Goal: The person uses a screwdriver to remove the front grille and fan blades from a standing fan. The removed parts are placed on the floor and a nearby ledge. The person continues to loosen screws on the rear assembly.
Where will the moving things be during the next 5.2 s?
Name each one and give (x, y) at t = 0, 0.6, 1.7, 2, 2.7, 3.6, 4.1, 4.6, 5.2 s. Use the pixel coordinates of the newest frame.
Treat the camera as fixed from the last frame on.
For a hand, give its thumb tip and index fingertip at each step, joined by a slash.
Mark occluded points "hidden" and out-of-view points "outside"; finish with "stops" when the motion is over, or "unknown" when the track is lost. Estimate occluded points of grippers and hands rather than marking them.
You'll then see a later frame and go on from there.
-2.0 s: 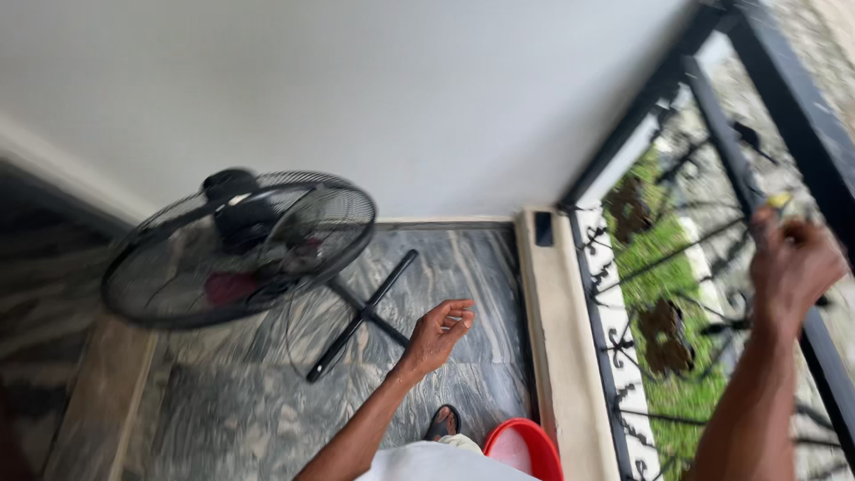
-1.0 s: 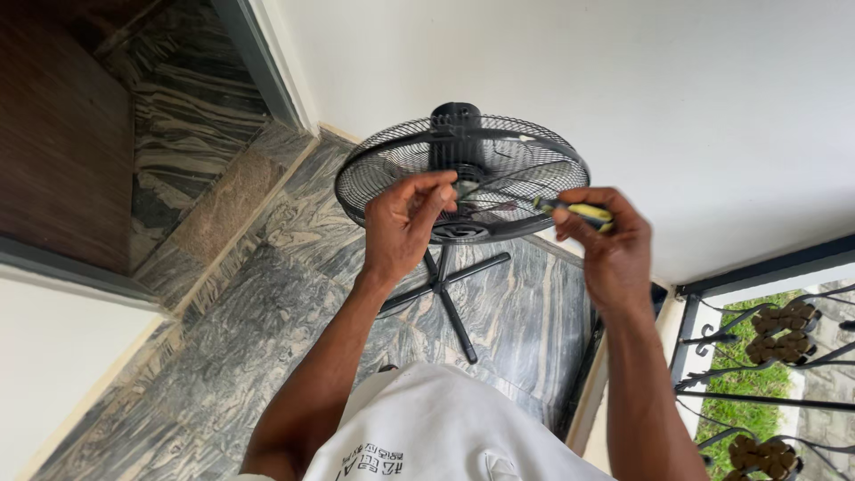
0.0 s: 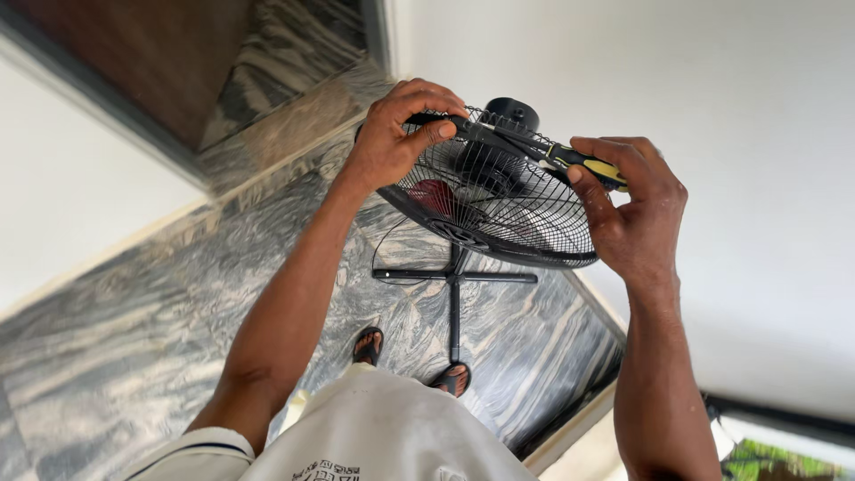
black and yellow screwdriver: (564, 158) (569, 141) (578, 145) (575, 154) (559, 153) (562, 151) (565, 146) (568, 146) (580, 144)
left hand: (458, 134)/(463, 117) (464, 132)/(468, 119) (471, 131)/(478, 118) (474, 129)/(481, 116) (472, 128)/(479, 113) (477, 126)/(482, 111) stops
right hand: (569, 167)/(578, 145) (580, 156)/(584, 133) (585, 156)/(593, 137) (574, 165)/(584, 150) (578, 153)/(566, 146) (576, 129)/(579, 147) (591, 121)/(595, 140) (603, 127)/(601, 133) (587, 143)/(610, 122)

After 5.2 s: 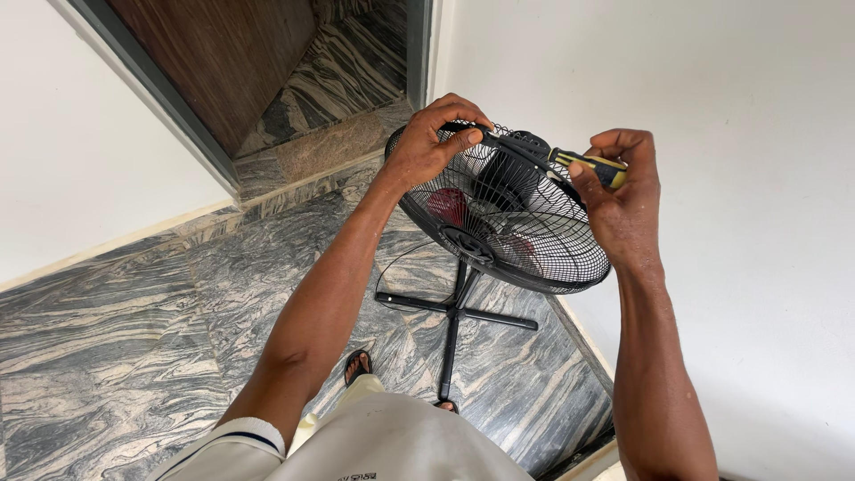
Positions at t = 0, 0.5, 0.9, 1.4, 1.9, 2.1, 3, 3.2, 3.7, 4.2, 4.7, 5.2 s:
black and yellow screwdriver: (566, 159) (564, 164) (570, 164) (584, 173) (583, 167) (578, 173) (571, 188) (568, 189) (568, 197) stops
left hand: (484, 139)/(490, 130) (486, 143)/(492, 132) (490, 145)/(495, 134) (510, 150)/(515, 142) (505, 146)/(511, 141) (504, 148)/(510, 144) (503, 157)/(508, 154) (502, 159)/(508, 153) (502, 164)/(506, 154) stops
right hand: (572, 158)/(595, 143) (578, 160)/(591, 155) (585, 158)/(596, 161) (607, 163)/(619, 163) (596, 162)/(613, 160) (592, 163)/(607, 164) (587, 183)/(600, 190) (576, 181)/(599, 182) (584, 192)/(596, 200) (600, 194)/(599, 202) (606, 190)/(606, 199) (588, 191)/(602, 194)

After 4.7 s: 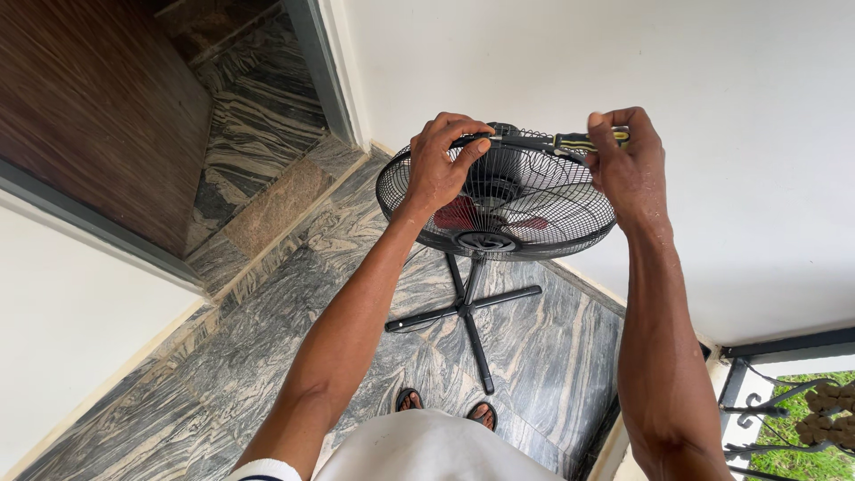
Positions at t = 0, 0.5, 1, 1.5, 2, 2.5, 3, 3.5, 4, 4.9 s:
left hand: (491, 144)/(490, 135) (493, 143)/(492, 133) (496, 142)/(494, 132) (497, 142)/(496, 132) (496, 141)/(496, 132) (496, 141)/(496, 132) (493, 138)/(493, 131) (492, 138)/(491, 131) (492, 137)/(492, 131) (489, 208)/(501, 114)
right hand: (594, 122)/(597, 130) (580, 130)/(593, 127) (584, 142)/(603, 126) (589, 143)/(612, 126) (596, 120)/(607, 130) (589, 122)/(612, 123) (591, 126)/(602, 134) (576, 138)/(596, 125) (576, 141)/(593, 131) (579, 131)/(590, 137)

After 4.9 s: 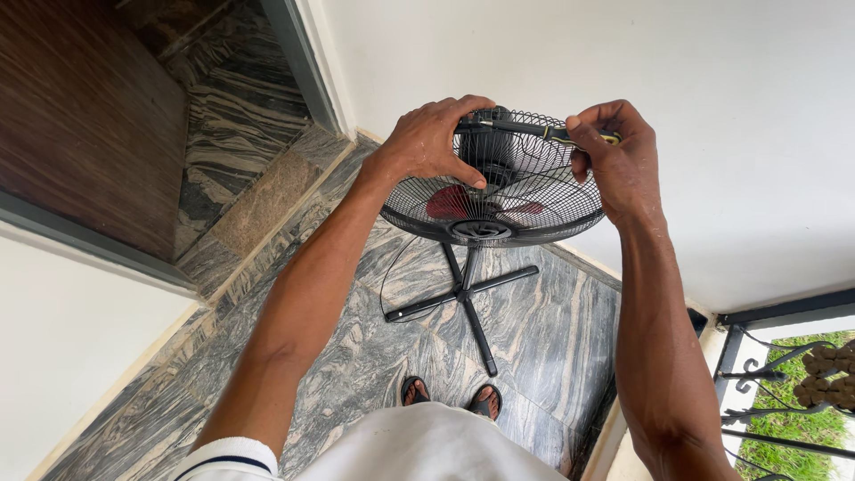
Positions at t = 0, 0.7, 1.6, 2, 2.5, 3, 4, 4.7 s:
right hand: (571, 120)/(582, 126) (579, 128)/(597, 113) (590, 118)/(599, 116) (599, 110)/(597, 119) (578, 127)/(590, 118) (578, 140)/(594, 121) (587, 116)/(600, 115) (595, 114)/(603, 115)

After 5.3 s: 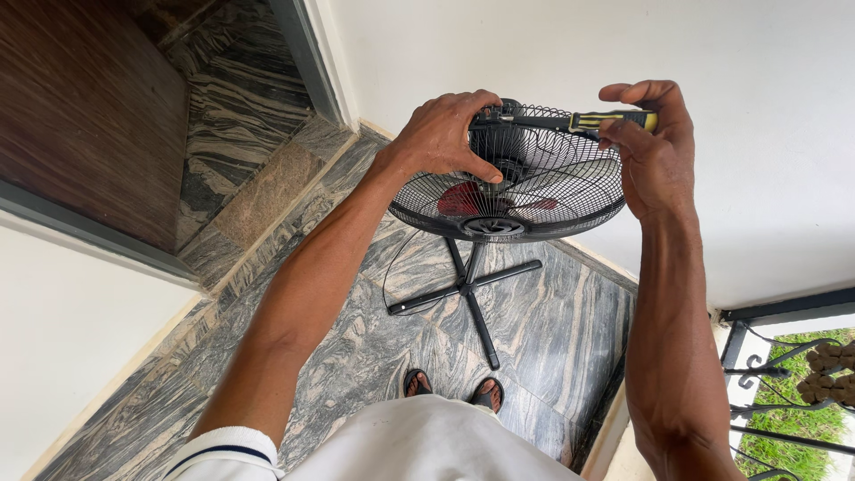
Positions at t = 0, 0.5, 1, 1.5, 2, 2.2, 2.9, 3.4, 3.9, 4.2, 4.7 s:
right hand: (614, 124)/(631, 103) (622, 102)/(626, 106) (610, 110)/(625, 100) (599, 114)/(618, 101) (601, 103)/(613, 103) (597, 113)/(619, 98) (597, 118)/(616, 99) (600, 122)/(622, 102) (603, 120)/(622, 101) (601, 114)/(623, 99) (603, 130)/(620, 108)

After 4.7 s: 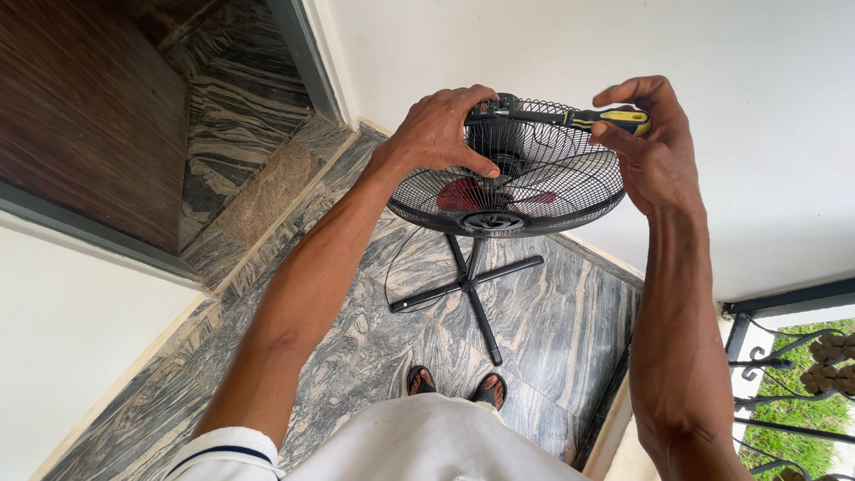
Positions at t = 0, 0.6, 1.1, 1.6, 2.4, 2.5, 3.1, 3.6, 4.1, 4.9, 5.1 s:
black and yellow screwdriver: (580, 119) (584, 106) (583, 116) (586, 132) (592, 212) (595, 212) (602, 218) (611, 241) (601, 273) (630, 289) (626, 284)
black fan grille rim band: (500, 232) (500, 232) (500, 232) (474, 275) (489, 261) (489, 247) (490, 267) (481, 249) (469, 263) stops
left hand: (492, 183)/(492, 101) (492, 187)/(493, 104) (491, 187)/(493, 107) (494, 170)/(495, 114) (488, 160)/(488, 104) stops
right hand: (600, 124)/(616, 101) (605, 94)/(617, 95) (618, 82)/(618, 94) (605, 119)/(628, 110) (627, 212)/(617, 219) (630, 211)/(621, 218) (635, 218)/(623, 222) (636, 239)/(624, 245) (620, 271)/(605, 273) (648, 288)/(656, 290) (631, 277)/(643, 279)

